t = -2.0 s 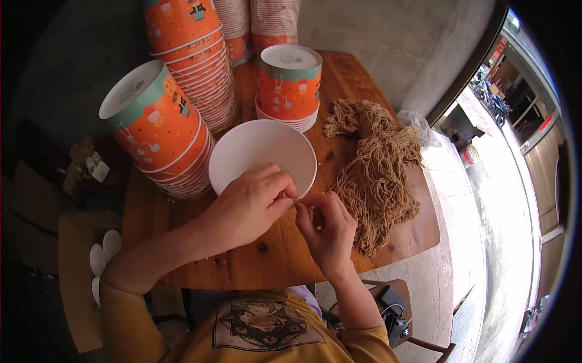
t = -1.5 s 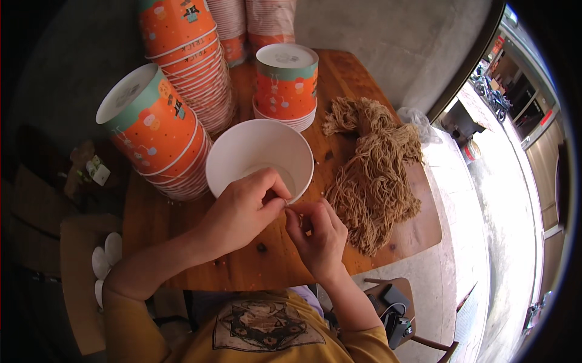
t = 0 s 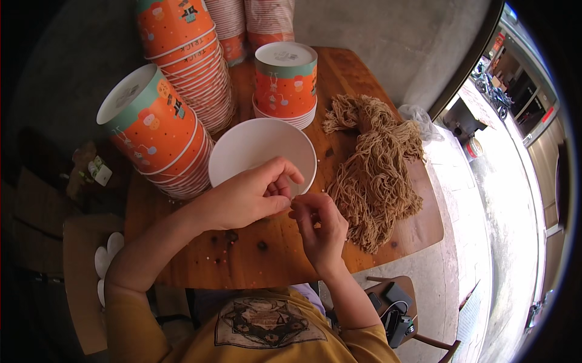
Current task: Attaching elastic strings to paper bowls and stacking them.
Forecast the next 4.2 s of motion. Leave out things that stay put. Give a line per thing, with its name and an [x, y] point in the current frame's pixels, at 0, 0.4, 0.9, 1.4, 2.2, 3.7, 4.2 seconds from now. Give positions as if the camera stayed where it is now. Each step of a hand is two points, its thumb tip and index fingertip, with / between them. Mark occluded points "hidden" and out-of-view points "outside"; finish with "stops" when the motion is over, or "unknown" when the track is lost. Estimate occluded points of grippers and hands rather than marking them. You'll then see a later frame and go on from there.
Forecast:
orange printed paper bowl: [262, 159] [262, 159] [262, 159] [262, 160] [264, 161] [269, 199] [270, 194]
tan elastic string: [292, 201] [291, 203] [293, 205] [291, 203] [294, 208] [250, 203] [259, 196]
left hand: [286, 205]/[297, 186] [282, 195]/[282, 191] [281, 195]/[281, 195] [281, 196]/[281, 194] [277, 196]/[278, 193] [226, 215]/[235, 211] [231, 215]/[229, 209]
right hand: [295, 207]/[299, 200] [299, 205]/[301, 200] [299, 213]/[306, 206] [291, 209]/[301, 205] [297, 217]/[306, 215] [271, 193]/[273, 188] [280, 179]/[287, 177]

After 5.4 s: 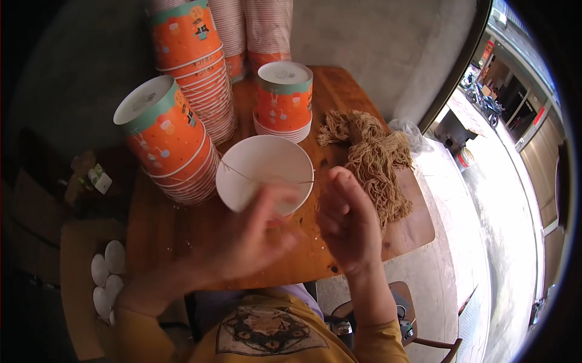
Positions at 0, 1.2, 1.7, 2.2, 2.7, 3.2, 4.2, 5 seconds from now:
orange printed paper bowl: [265, 176] [259, 175] [251, 189] [248, 181] [249, 180] [250, 181] stops
tan elastic string: [266, 182] [282, 185] [283, 167] [281, 163] [281, 169] [281, 170] [287, 176] [289, 186]
left hand: [282, 222]/[289, 192] [281, 216]/[279, 201] [240, 204]/[252, 184] [251, 218]/[262, 205] [253, 221]/[265, 207] [257, 224]/[272, 201] [273, 209]/[272, 209] [282, 207]/[287, 192]
right hand: [342, 176]/[329, 173] [335, 197]/[333, 200] [281, 217]/[283, 215] [274, 229]/[277, 224] [273, 230]/[277, 230] [277, 220]/[282, 222] [283, 217]/[288, 216] [287, 202]/[287, 204]

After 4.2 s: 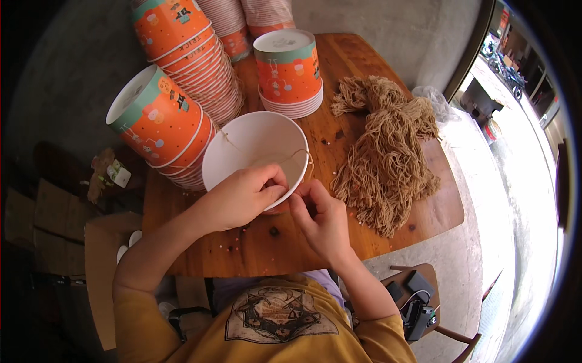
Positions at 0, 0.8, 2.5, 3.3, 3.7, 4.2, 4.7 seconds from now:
tan elastic string: [298, 152] [298, 162] [300, 189] [302, 186] [303, 187] stops
left hand: [280, 189]/[280, 190] [288, 188]/[297, 170] [301, 184]/[306, 182] [296, 187]/[297, 175] [289, 183]/[297, 169] [292, 191]/[291, 186] [297, 191]/[294, 181]
right hand: [292, 198]/[298, 197] [295, 181]/[295, 183] [308, 205]/[302, 196] [303, 194]/[310, 188] [304, 196]/[313, 191] [303, 198]/[311, 191] [305, 199]/[313, 197]

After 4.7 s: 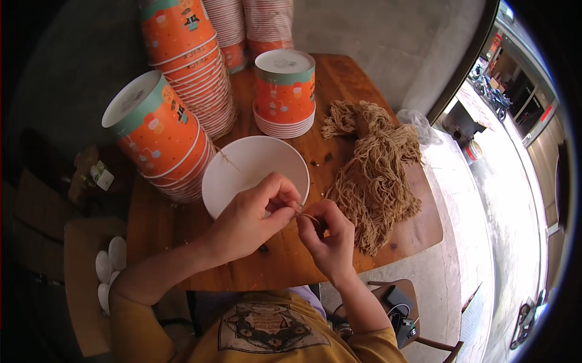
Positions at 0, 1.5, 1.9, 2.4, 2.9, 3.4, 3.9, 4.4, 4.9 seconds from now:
orange printed paper bowl: [256, 181] [263, 180] [264, 180] [265, 179] [266, 180] [264, 182] [282, 203] [274, 199] [270, 199]
tan elastic string: [300, 211] [303, 211] [305, 214] [306, 212] [305, 211] [298, 211] [264, 212] [265, 204] [266, 194]
left hand: [292, 212]/[290, 203] [293, 217]/[295, 208] [296, 216]/[295, 209] [294, 214]/[292, 209] [289, 213]/[289, 208] [289, 229]/[285, 214] [238, 236]/[245, 230] [246, 229]/[240, 226] [256, 251]/[251, 234]
right hand: [298, 220]/[306, 218] [307, 223]/[312, 216] [308, 225]/[313, 216] [306, 226]/[315, 218] [302, 226]/[310, 221] [300, 238]/[305, 228] [284, 204]/[283, 199] [280, 187]/[286, 186] [278, 187]/[283, 186]

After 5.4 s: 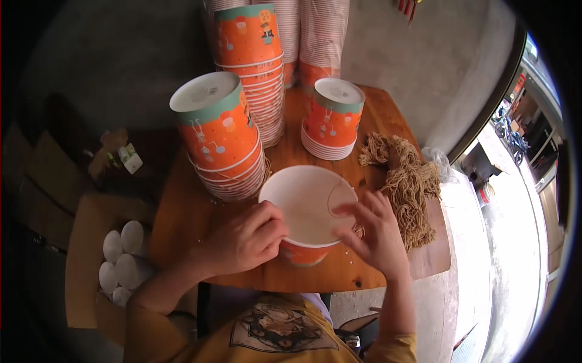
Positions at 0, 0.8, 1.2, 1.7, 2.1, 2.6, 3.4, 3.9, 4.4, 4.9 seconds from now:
orange printed paper bowl: [307, 214] [281, 233] [298, 239] [299, 233] [295, 238] [169, 105] [216, 113] stops
tan elastic string: [329, 200] [284, 241] [287, 247] [290, 237] [321, 220] [321, 220] hidden hidden hidden hidden
orange printed paper bowl: [333, 113] [333, 113] [333, 113] [333, 113] [333, 113] [333, 113] [332, 112] [331, 101] [363, 80] [291, 184]
left hand: [277, 238]/[282, 233] [251, 273]/[262, 260] [264, 274]/[266, 267] [272, 263]/[271, 257] [245, 262]/[252, 259] [82, 220]/[84, 202] [243, 217]/[248, 210] [308, 163]/[310, 142] [326, 90]/[332, 90] [300, 220]/[302, 213]
right hand: [334, 228]/[342, 213] [309, 222]/[317, 221] [303, 225]/[312, 227] [300, 221]/[309, 224] [332, 269]/[339, 250] [225, 119]/[225, 134] [341, 112]/[343, 101] [343, 96]/[348, 86] [407, 116]/[411, 110] [377, 202]/[373, 198]

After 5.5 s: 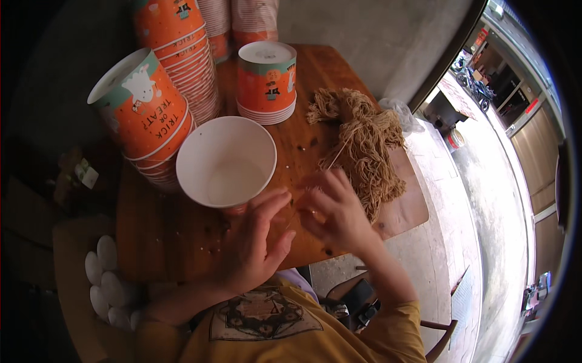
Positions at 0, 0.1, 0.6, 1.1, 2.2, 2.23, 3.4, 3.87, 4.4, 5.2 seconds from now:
tan elastic string: [335, 160] [328, 177] [322, 204] [316, 210] [265, 195] [266, 196] [308, 211] [265, 193] [266, 198] [270, 189]
left hand: [288, 234]/[286, 199] [289, 239]/[287, 209] [257, 242]/[260, 234] [253, 244]/[246, 239] [248, 199]/[255, 183] [248, 199]/[255, 183] [253, 185]/[254, 185] [246, 164]/[245, 168] [261, 182]/[267, 177] [265, 185]/[269, 185]
right hand: [308, 211]/[308, 202] [299, 228]/[299, 221] [285, 242]/[284, 234] [271, 246]/[267, 236] [264, 197]/[270, 198] [264, 196]/[270, 197] [258, 192]/[264, 192] [267, 203]/[274, 199] [269, 210]/[268, 204] [262, 210]/[261, 210]

